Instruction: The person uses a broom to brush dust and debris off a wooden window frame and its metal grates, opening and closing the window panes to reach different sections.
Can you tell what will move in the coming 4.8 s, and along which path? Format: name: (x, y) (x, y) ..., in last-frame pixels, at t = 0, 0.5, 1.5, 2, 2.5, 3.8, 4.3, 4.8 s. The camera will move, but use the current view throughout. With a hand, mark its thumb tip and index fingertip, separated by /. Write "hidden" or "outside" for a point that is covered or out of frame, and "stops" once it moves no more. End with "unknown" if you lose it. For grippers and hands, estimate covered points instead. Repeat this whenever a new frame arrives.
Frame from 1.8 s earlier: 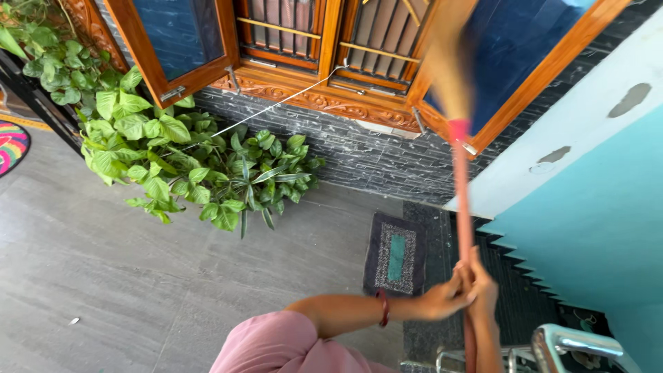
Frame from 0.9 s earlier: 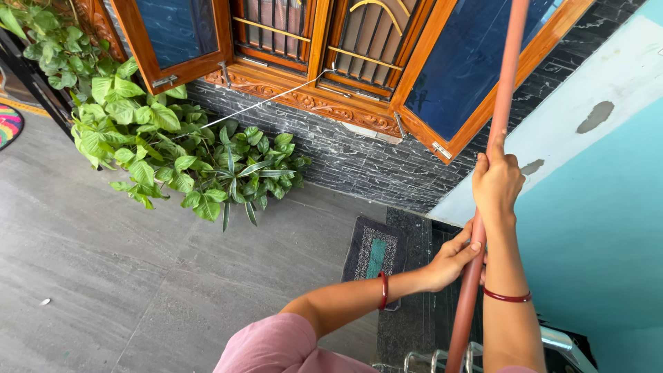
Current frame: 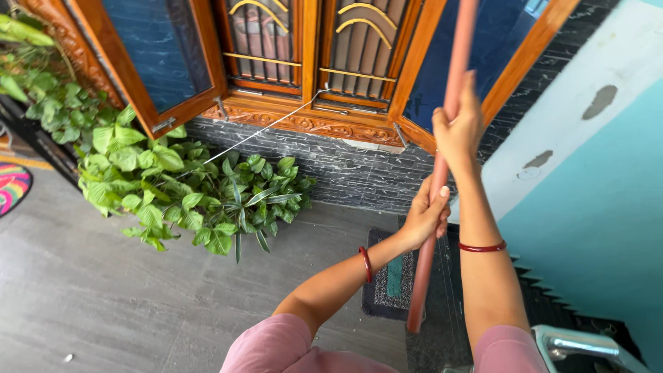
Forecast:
grass broom with pink handle: (456, 83) (461, 65) (403, 79) (377, 115) (394, 147) (322, 215) (344, 233) (280, 229)
left hand: (447, 188)/(449, 174) (422, 158)/(438, 159) (401, 104)/(400, 92) (383, 129)/(371, 124) (391, 166)/(385, 158) (326, 230)/(318, 232) (353, 235)/(348, 232) (288, 213)/(282, 222)
right hand: (440, 106)/(475, 69) (444, 92)/(478, 52) (366, 145)/(392, 123) (341, 158)/(350, 148) (342, 190)/(359, 178) (298, 263)/(306, 250) (310, 251)/(325, 243) (273, 251)/(280, 236)

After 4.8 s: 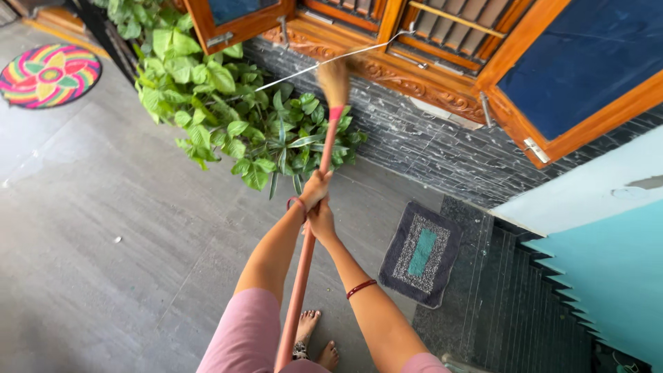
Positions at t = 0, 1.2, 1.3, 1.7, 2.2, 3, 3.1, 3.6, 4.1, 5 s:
grass broom with pink handle: (320, 184) (366, 215) (357, 214) (411, 214) (403, 208) (424, 220) (432, 216) (382, 220) (350, 188) (361, 186)
left hand: (333, 169)/(324, 176) (368, 223)/(362, 226) (364, 215)/(360, 220) (415, 227)/(408, 228) (413, 219)/(403, 225) (433, 250)/(420, 250) (439, 243)/(427, 243) (405, 256)/(396, 258) (362, 189)/(358, 197) (379, 197)/(372, 205)
right hand: (308, 207)/(319, 193) (334, 250)/(348, 240) (341, 253)/(351, 239) (387, 264)/(396, 248) (398, 265)/(405, 246) (405, 287)/(421, 266) (407, 277)/(424, 256) (402, 302)/(410, 273) (357, 237)/(364, 210) (377, 243)/(382, 214)

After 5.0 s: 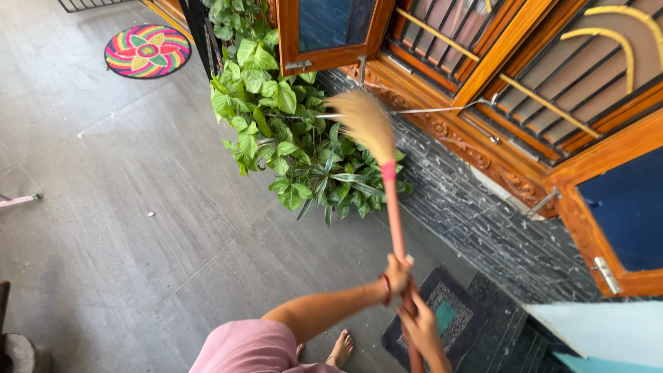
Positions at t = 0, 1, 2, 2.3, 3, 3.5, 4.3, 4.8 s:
grass broom with pink handle: (398, 238) outside outside outside outside outside outside outside
left hand: (412, 254)/(402, 259) outside outside outside outside outside outside outside
right hand: (399, 303)/(413, 275) outside outside outside outside outside outside (531, 5)/outside

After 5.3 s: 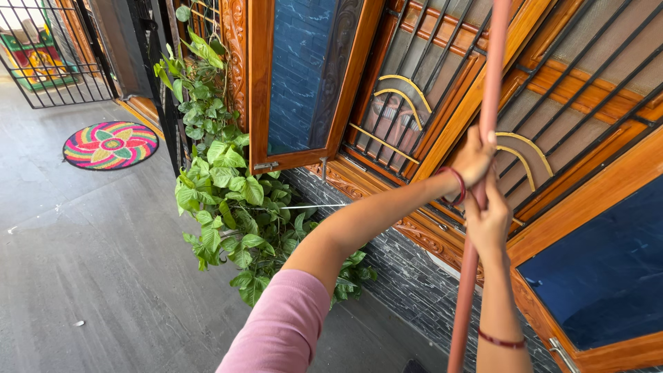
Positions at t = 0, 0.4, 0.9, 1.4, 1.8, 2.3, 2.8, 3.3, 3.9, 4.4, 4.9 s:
grass broom with pink handle: (491, 104) (513, 121) (463, 196) (457, 229) (433, 266) (443, 224) (427, 273) (446, 274) (647, 297) outside outside
left hand: (495, 133)/(490, 134) (516, 142)/(513, 141) (474, 231)/(465, 226) (468, 255)/(460, 255) (453, 302)/(447, 302) (449, 248)/(454, 250) (448, 310)/(445, 311) (458, 301)/(457, 303) (645, 347)/(622, 326) outside outside
right hand: (468, 191)/(491, 160) (476, 194)/(506, 167) (458, 280)/(473, 252) (454, 306)/(468, 277) (452, 361)/(461, 326) (446, 306)/(454, 276) (450, 372)/(458, 335) (450, 362)/(461, 329) outside (649, 275)/outside (625, 282)/outside

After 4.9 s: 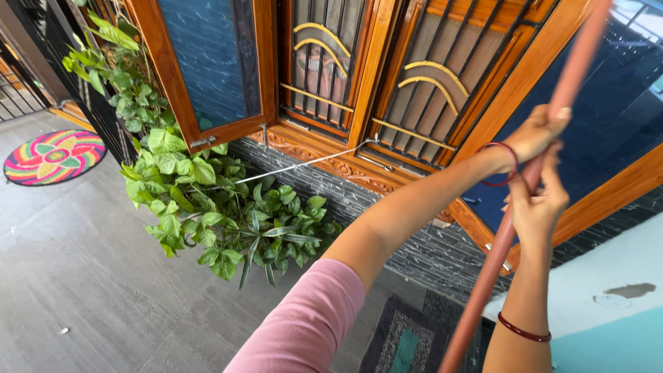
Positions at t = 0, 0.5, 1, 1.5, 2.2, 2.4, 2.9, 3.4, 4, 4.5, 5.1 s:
grass broom with pink handle: (561, 104) (431, 265) (454, 285) (399, 335) (393, 334) (431, 306) (659, 237) outside outside (640, 185) outside
wood-framed blue glass window pane: (585, 119) (585, 119) (585, 119) (585, 119) (585, 119) (585, 119) (585, 119) (595, 126) (573, 129) (439, 115) (423, 115)
left hand: (569, 110)/(562, 116) (450, 293)/(439, 294) (461, 321)/(454, 323) outside outside (434, 364)/(423, 351) (622, 266)/(635, 242) outside outside (484, 33)/(473, 10) (453, 71)/(437, 42)
right hand: (514, 179)/(552, 146) (432, 348)/(445, 322) outside/(451, 353) outside outside outside/(433, 367) (569, 281)/(629, 277) outside (658, 230)/outside (585, 202)/(661, 199) (634, 241)/outside

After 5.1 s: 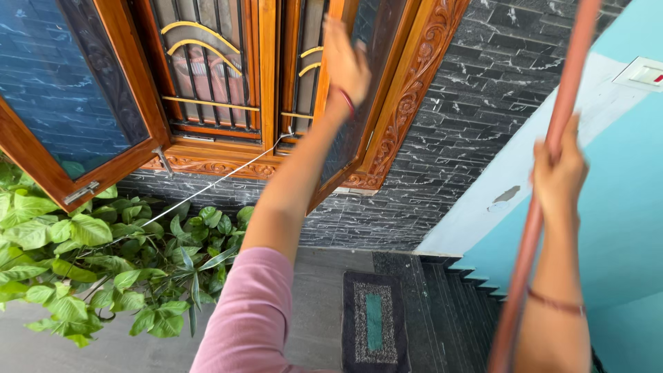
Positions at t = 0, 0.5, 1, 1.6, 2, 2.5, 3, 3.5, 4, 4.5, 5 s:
grass broom with pink handle: (559, 124) (615, 171) (479, 249) (449, 231) (453, 275) (420, 276) (482, 218) (437, 150) (420, 103) (408, 119) (411, 164)
wood-framed blue glass window pane: (357, 88) (360, 115) stops
left hand: (359, 41)/(337, 16) (550, 204)/(539, 179) (488, 275)/(480, 277) (457, 246)/(448, 243) (466, 314)/(454, 309) (441, 288)/(431, 287) (478, 257)/(472, 251) (448, 174)/(428, 166) (429, 122)/(411, 118) (416, 132)/(404, 129) (413, 183)/(404, 178)
right hand: (538, 144)/(577, 114) (579, 203)/(624, 181) (484, 333)/(501, 308) (451, 295)/(466, 270) (453, 361)/(466, 334) (430, 342)/(441, 316) (458, 299)/(478, 274) (424, 214)/(441, 186) (411, 175)/(425, 143) (405, 182)/(413, 154) (398, 227)/(409, 201)

